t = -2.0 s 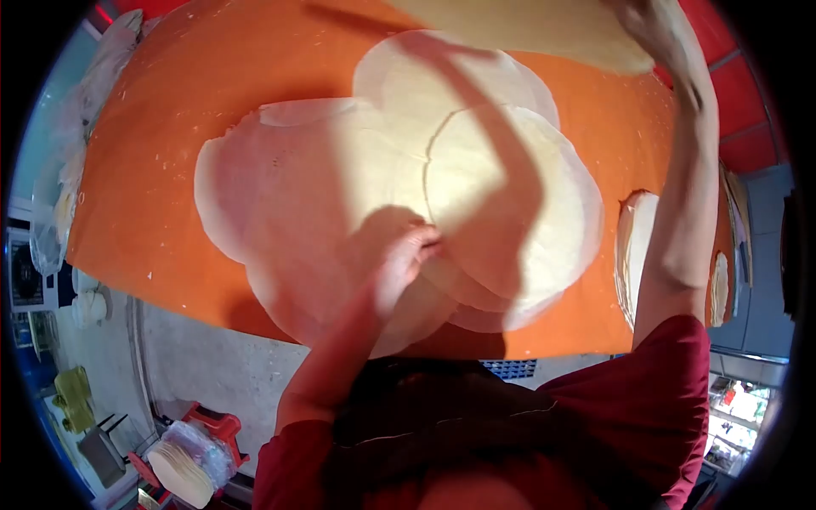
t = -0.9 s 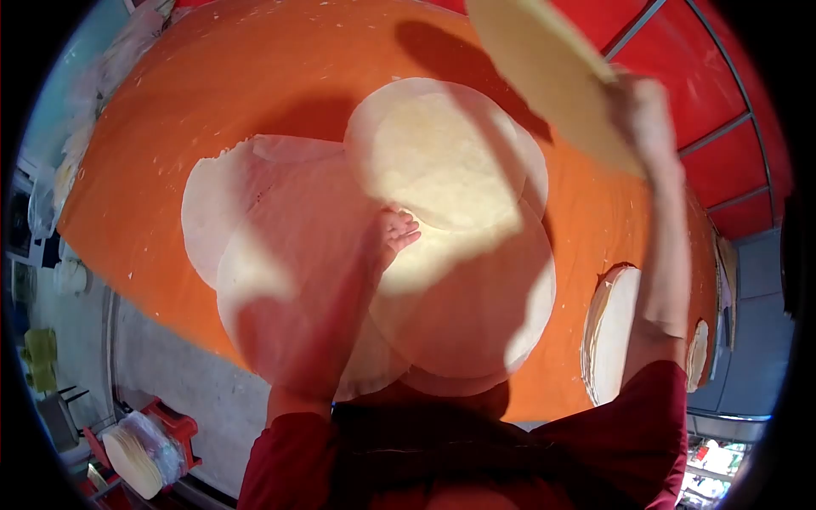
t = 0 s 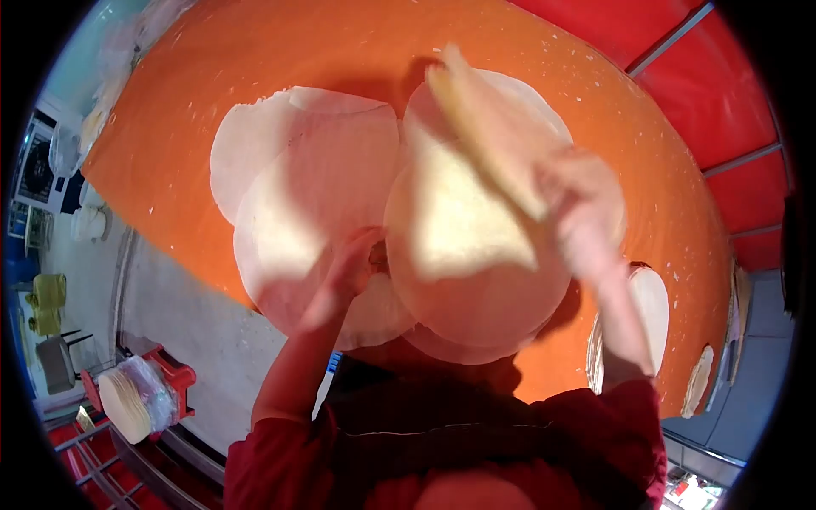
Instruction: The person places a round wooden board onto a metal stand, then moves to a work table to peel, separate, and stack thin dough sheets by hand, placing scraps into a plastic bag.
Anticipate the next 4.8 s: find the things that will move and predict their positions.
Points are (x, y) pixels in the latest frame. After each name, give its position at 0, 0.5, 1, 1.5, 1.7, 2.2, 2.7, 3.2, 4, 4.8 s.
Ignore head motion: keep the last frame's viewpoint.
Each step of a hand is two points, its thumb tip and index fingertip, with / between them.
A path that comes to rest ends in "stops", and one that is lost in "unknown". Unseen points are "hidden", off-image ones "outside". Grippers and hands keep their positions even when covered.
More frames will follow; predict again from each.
stack of round dough sheets: (516, 147) (486, 232) (383, 90) (307, 231) (316, 172) (528, 94) (575, 41) (500, 131) (467, 235) (503, 232)
left hand: (384, 228)/(396, 229) (426, 289)/(452, 271) (241, 280)/(258, 274) (239, 266)/(271, 268) (245, 254)/(266, 255) (370, 219)/(364, 207) (432, 186)/(429, 180) (443, 181)/(458, 145) (354, 228)/(367, 252) (405, 261)/(420, 271)
right hand: (551, 198)/(541, 180) (486, 313)/(479, 296) (407, 212)/(399, 215) (298, 305)/(286, 278) (359, 179)/(383, 152) (536, 165)/(515, 142) (610, 97)/(602, 86) (461, 185)/(475, 157) (443, 306)/(448, 282) (538, 315)/(537, 307)

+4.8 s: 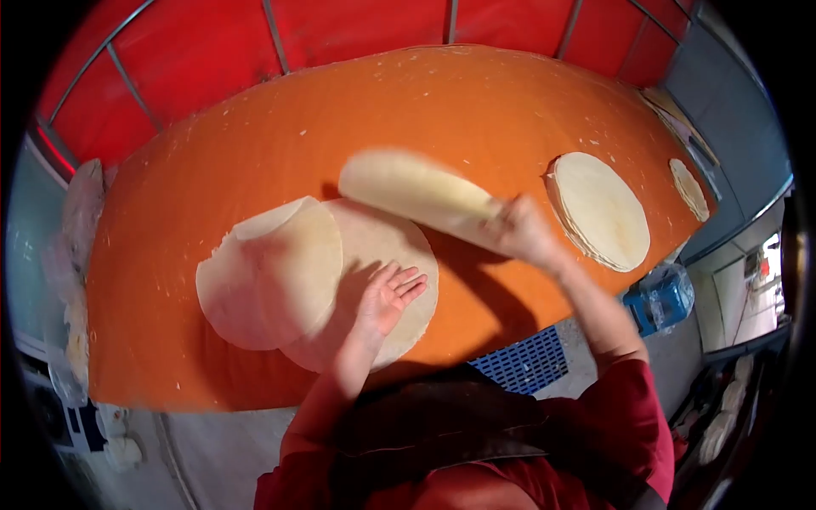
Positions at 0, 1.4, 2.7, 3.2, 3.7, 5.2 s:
stack of round dough sheets: (427, 198) (451, 264) (463, 273) (467, 277) (482, 270) (460, 271)
left hand: (388, 265)/(403, 267) (379, 271)/(383, 260) (368, 277)/(387, 270) (402, 293)/(394, 283) (416, 296)/(415, 290) (377, 277)/(385, 267)
right hand: (489, 223)/(485, 220) (554, 232)/(535, 235) (561, 215)/(543, 222) (537, 234)/(537, 228) (560, 264)/(561, 249) (536, 226)/(525, 229)

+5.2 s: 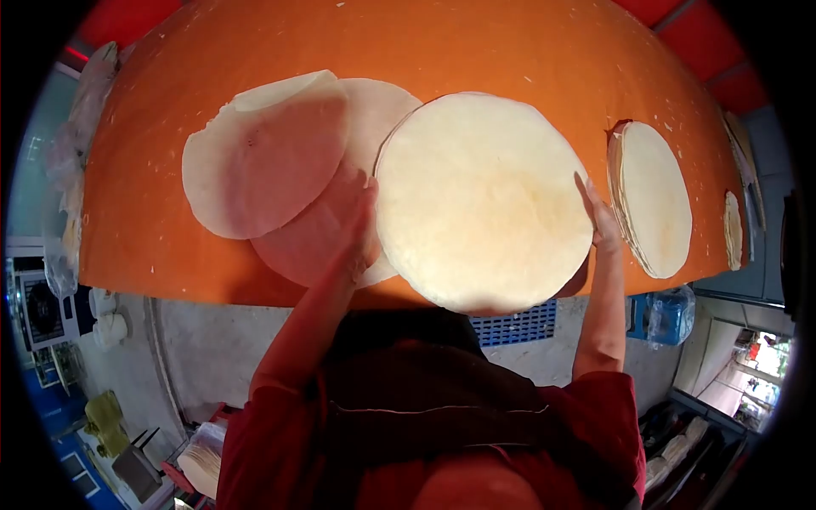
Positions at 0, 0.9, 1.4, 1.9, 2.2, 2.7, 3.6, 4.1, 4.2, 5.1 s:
stack of round dough sheets: (485, 201) (493, 202) (502, 201) (501, 204) (496, 201) (511, 202) (667, 204) (650, 181) stops
torn dough sheet: (264, 156) (264, 156) (264, 156) (264, 156) (264, 156) (264, 156) (264, 156) (264, 156) (264, 156) (209, 100)
left hand: (379, 181)/(394, 170) (403, 174)/(395, 163) (411, 155)/(399, 152) (386, 144)/(399, 154) (403, 203)/(401, 157) (402, 169)/(398, 137) (619, 172)/(616, 147) (609, 151)/(586, 132) (495, 139)/(490, 135) (246, 253)/(243, 248)
right hand: (589, 185)/(574, 181) (580, 215)/(580, 204) (593, 218)/(581, 213) (604, 199)/(591, 194) (588, 219)/(587, 212) (585, 220)/(584, 206) (703, 227)/(698, 220) (699, 222)/(701, 210) (696, 183)/(699, 170) (203, 72)/(194, 77)

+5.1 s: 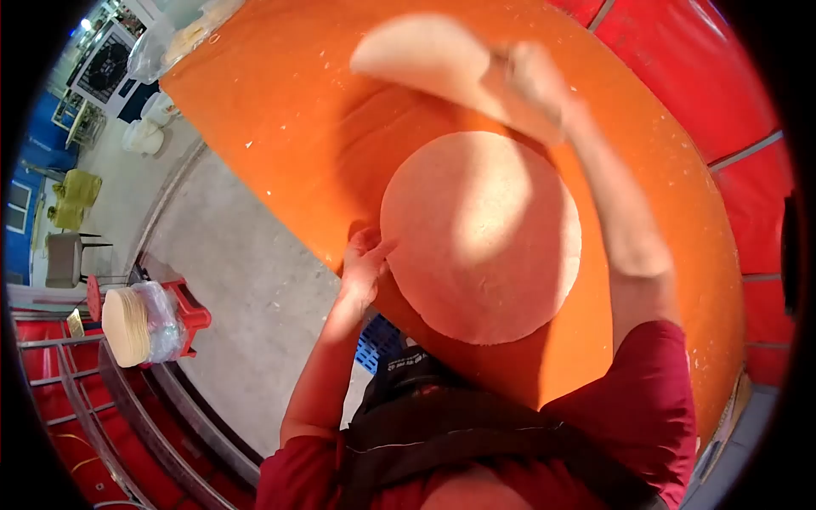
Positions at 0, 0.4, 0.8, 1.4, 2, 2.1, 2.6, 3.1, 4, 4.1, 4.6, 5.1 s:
torn dough sheet: (440, 66) (366, 75) stops
thin round dough sheet: (481, 237) (488, 237) (573, 233) (716, 372) (672, 415) (668, 412) (668, 422) (656, 415) (649, 405) stops
left hand: (389, 238)/(385, 229) (415, 242)/(424, 232) (478, 205)/(503, 210) (685, 350)/(682, 355) (673, 388)/(660, 400) (668, 398)/(654, 403) (680, 413)/(676, 413) (646, 415)/(635, 417) (655, 382)/(639, 369) (650, 378)/(632, 357) (667, 387)/(660, 379) (663, 386)/(656, 368)
right hand: (507, 66)/(489, 56) (472, 175)/(457, 150) (603, 320)/(606, 313) (731, 418)/(733, 409) (661, 460)/(659, 456) (650, 459)/(647, 456) (645, 471)/(641, 467) (671, 444)/(661, 440) (669, 433)/(660, 425) (670, 434)/(662, 425) (681, 434)/(672, 424) (683, 429)/(673, 421)

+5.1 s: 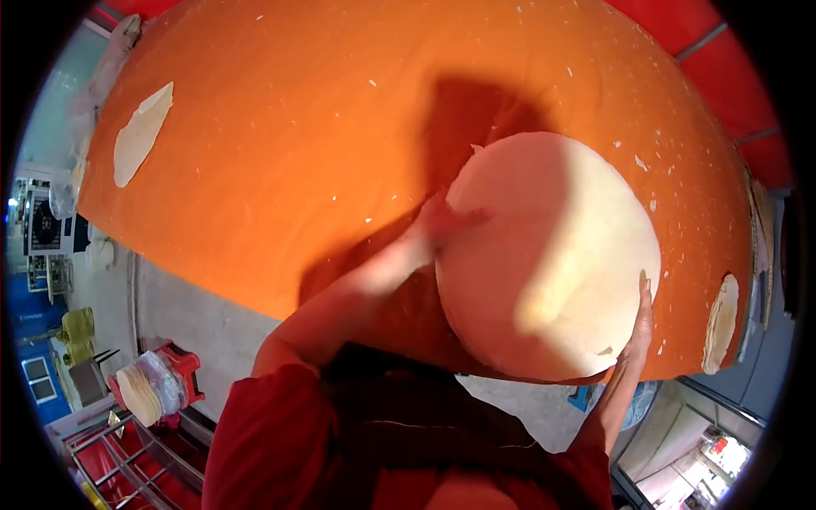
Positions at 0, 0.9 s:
left hand: (485, 211)/(479, 190) (466, 232)/(466, 208)
right hand: (650, 281)/(628, 271) (625, 297)/(613, 288)

